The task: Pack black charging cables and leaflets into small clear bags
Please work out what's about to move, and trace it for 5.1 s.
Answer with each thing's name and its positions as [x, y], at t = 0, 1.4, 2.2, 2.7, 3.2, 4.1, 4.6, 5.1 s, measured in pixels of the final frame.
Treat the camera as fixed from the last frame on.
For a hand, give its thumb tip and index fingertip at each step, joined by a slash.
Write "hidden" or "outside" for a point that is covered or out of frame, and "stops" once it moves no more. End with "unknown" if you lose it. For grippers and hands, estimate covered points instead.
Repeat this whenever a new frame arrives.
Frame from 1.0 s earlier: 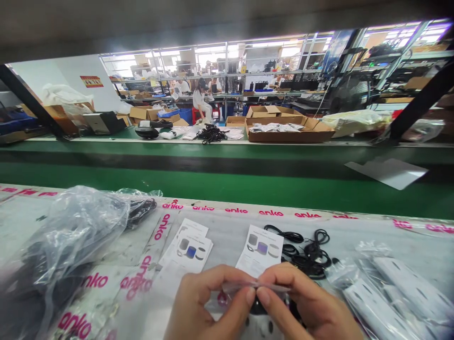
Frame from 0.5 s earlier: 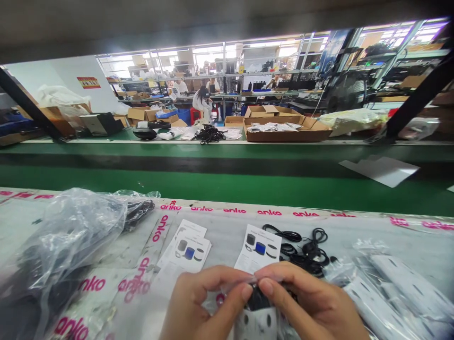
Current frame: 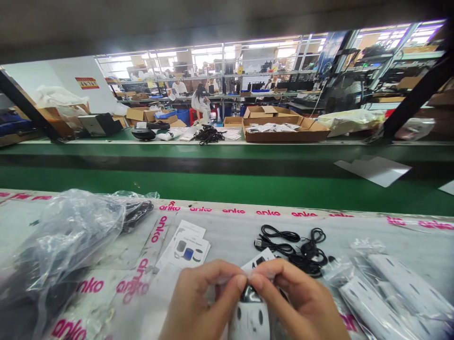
clear bag packed with cable and leaflet: [251, 312] [254, 306] [262, 336] outside [267, 337] [259, 321] [257, 323] [392, 311]
white speaker leaflet: [260, 263] [260, 263] [260, 263] [260, 263] [260, 263] [260, 263] [260, 263] [265, 285]
left hand: [243, 280]/[248, 288] [248, 268]/[246, 276] [249, 303]/[247, 308] [252, 303]/[246, 308] [254, 288]/[252, 299] [249, 280]/[247, 290] [243, 284]/[250, 288] [242, 268]/[247, 269]

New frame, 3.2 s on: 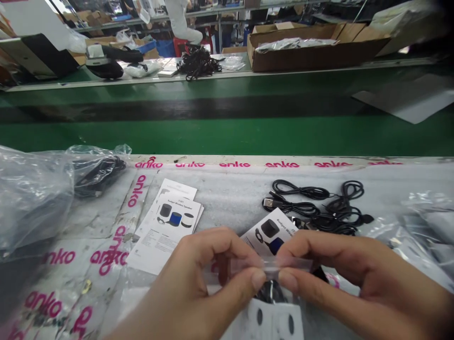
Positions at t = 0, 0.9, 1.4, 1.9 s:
clear bag packed with cable and leaflet: [273, 307] [265, 298] [263, 301] outside
white speaker leaflet: [271, 238] [271, 238] [271, 238] [270, 256]
left hand: [263, 270]/[259, 282] [257, 266]/[253, 277] [247, 266]/[258, 277] [244, 245]/[252, 244]

